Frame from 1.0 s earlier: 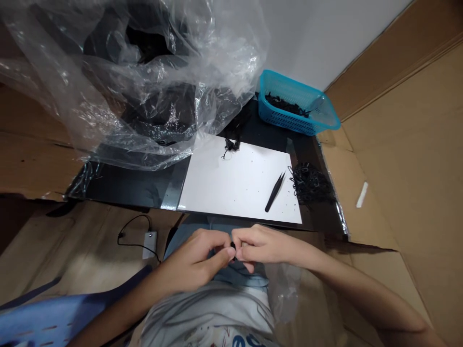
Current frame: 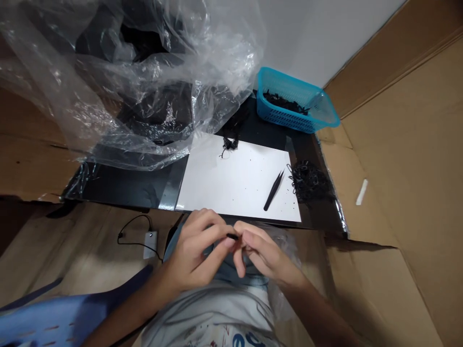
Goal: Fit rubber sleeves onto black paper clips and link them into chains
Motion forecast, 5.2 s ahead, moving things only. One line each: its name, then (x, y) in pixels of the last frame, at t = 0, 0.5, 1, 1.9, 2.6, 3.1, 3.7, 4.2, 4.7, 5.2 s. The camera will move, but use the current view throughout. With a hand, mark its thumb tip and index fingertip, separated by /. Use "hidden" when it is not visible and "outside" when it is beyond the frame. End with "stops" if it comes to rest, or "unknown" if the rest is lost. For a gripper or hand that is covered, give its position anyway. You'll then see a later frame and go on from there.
small black rubber-sleeved clip: (232, 236) (229, 231) (231, 231) (230, 233) (242, 239) (250, 243) (314, 226) (276, 222) (281, 248) (272, 225)
left hand: (227, 238)/(238, 240) (229, 236)/(235, 234) (230, 236)/(229, 245) (222, 237)/(220, 248) (223, 253)/(221, 258) (224, 227)/(219, 236) (307, 169)/(310, 172) (267, 223)/(271, 232) (270, 247)/(281, 250) (275, 251)/(259, 254)
right hand: (239, 232)/(236, 248) (234, 235)/(234, 240) (234, 240)/(239, 246) (231, 238)/(233, 245) (231, 253)/(236, 268) (254, 253)/(260, 265) (312, 233)/(311, 243) (270, 230)/(276, 243) (275, 246)/(283, 256) (269, 241)/(275, 257)

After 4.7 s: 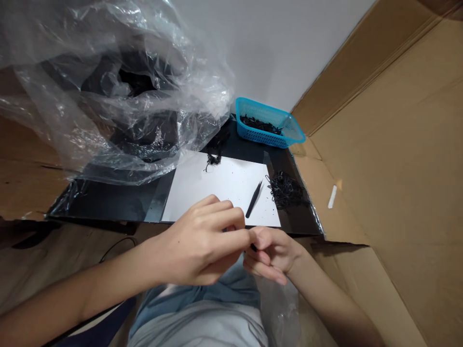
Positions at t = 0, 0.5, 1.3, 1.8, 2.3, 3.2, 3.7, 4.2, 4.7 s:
black tweezers: (254, 200) (254, 200) (254, 200) (254, 200) (254, 200) (254, 200) (252, 199) (292, 192) (226, 200)
small black rubber-sleeved clip: (253, 247) (246, 227) (236, 202) (245, 227) (258, 236) (230, 229) (186, 212) (181, 210) (183, 215)
left hand: (240, 242)/(250, 245) (244, 246)/(234, 253) (236, 208)/(229, 211) (208, 178)/(211, 183) (250, 230)/(252, 236) (224, 222)/(226, 231) (181, 207)/(181, 211) (173, 206)/(182, 204) (177, 211)/(180, 217)
right hand: (251, 247)/(258, 256) (245, 242)/(251, 258) (235, 214)/(238, 224) (241, 237)/(249, 251) (264, 235)/(279, 258) (245, 217)/(243, 225) (261, 196)/(257, 198) (281, 185)/(278, 191) (224, 197)/(218, 199)

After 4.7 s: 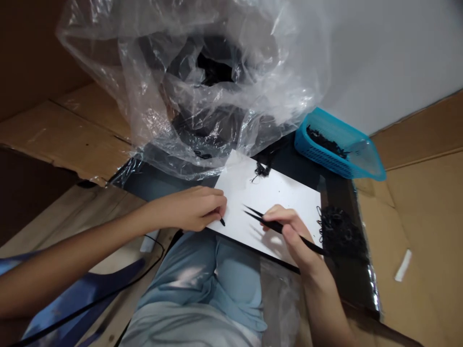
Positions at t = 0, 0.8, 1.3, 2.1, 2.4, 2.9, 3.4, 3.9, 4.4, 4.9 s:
black tweezers: (282, 229) (259, 241) (253, 251) (249, 262) (250, 267) (282, 277) (277, 280) (270, 279) (259, 270) (287, 275)
small black rubber-sleeved clip: (222, 221) (223, 223) (223, 223) (225, 212) (227, 211) (226, 222) (228, 222) (228, 221) (231, 223) (230, 227)
left hand: (216, 214)/(218, 222) (219, 215)/(220, 222) (220, 215)/(220, 222) (227, 216)/(222, 224) (227, 216)/(221, 231) (232, 228)/(226, 244) (232, 228)/(228, 244) (233, 227)/(227, 242) (233, 231)/(227, 246) (234, 231)/(232, 246)
right hand: (282, 226)/(269, 221) (252, 230)/(247, 235) (241, 236)/(232, 241) (242, 240)/(228, 235) (242, 238)/(227, 234) (258, 249)/(249, 247) (254, 252)/(243, 251) (250, 251)/(238, 253) (252, 237)/(239, 237) (259, 251)/(251, 251)

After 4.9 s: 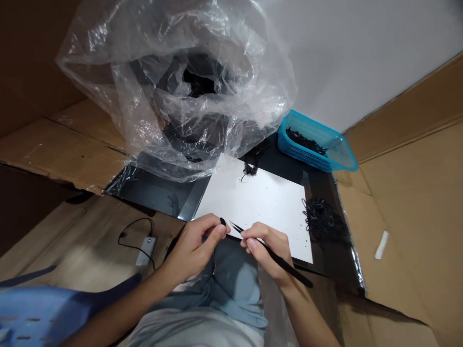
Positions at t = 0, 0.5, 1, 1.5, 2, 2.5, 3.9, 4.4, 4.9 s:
black tweezers: (271, 254) (267, 252) (256, 260) (279, 246) (274, 255) (272, 253) (284, 259) (265, 250) (292, 262)
small black rubber-sleeved clip: (223, 222) (222, 223) (223, 219) (223, 225) (226, 226) (225, 227) (231, 232) (242, 239) (239, 232)
left hand: (226, 225)/(226, 239) (227, 227)/(224, 242) (225, 224)/(220, 241) (228, 231)/(229, 244) (231, 230)/(229, 246) (230, 231)/(226, 247) (236, 236)/(232, 253) (241, 240)/(235, 259) (242, 238)/(239, 256)
right hand: (250, 240)/(242, 240) (246, 240)/(238, 243) (241, 242)/(228, 245) (261, 229)/(253, 230) (253, 242)/(245, 245) (249, 241)/(241, 246) (258, 245)/(250, 251) (254, 233)/(246, 242) (270, 249)/(260, 254)

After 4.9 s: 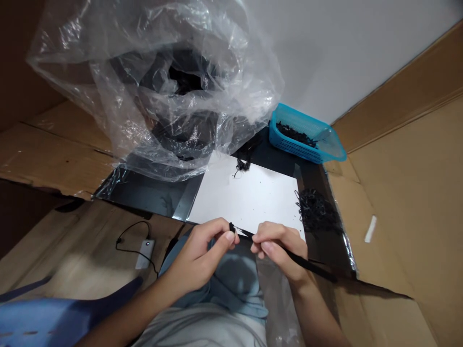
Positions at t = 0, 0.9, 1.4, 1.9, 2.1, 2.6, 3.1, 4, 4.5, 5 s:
black tweezers: (284, 252) (262, 248) (284, 251) (283, 258) (281, 258) (279, 217) (255, 205) (259, 204) stops
small black rubber-sleeved clip: (232, 227) (236, 238) (232, 230) (232, 231) (231, 229) (230, 232) (232, 234) (238, 247) (238, 253) (237, 255)
left hand: (236, 233)/(234, 250) (237, 242)/(234, 263) (235, 235)/(231, 254) (234, 234)/(227, 255) (232, 232)/(227, 251) (231, 234)/(229, 256) (236, 236)/(232, 257) (232, 240)/(239, 257) (239, 243)/(236, 262) (241, 241)/(235, 263)
right hand: (263, 241)/(253, 246) (248, 231)/(241, 241) (266, 244)/(257, 247) (260, 241)/(251, 246) (256, 242)/(247, 249) (267, 206)/(262, 203) (269, 199)/(260, 196) (241, 240)/(243, 245) (243, 246)/(242, 249) (244, 248)/(243, 252)

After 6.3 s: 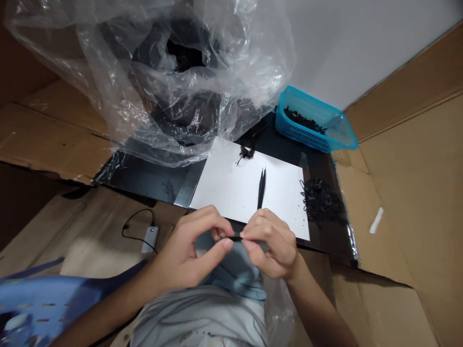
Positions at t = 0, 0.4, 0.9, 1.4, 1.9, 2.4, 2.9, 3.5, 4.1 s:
small black rubber-sleeved clip: (236, 238) (238, 238) (237, 225) (234, 227) (233, 221) (226, 231) (227, 232) (235, 208) (348, 213)
left hand: (232, 237)/(233, 238) (221, 231)/(239, 229) (230, 232)/(235, 238) (225, 231)/(226, 240) (226, 225)/(225, 234) (222, 235)/(218, 239) (223, 233)/(221, 243) (233, 210)/(228, 215) (319, 165)/(314, 177)
right hand: (248, 238)/(242, 246) (239, 241)/(242, 245) (238, 232)/(239, 238) (237, 232)/(240, 242) (234, 226)/(237, 234) (226, 237)/(229, 253) (228, 232)/(231, 248) (240, 214)/(237, 227) (351, 214)/(333, 225)

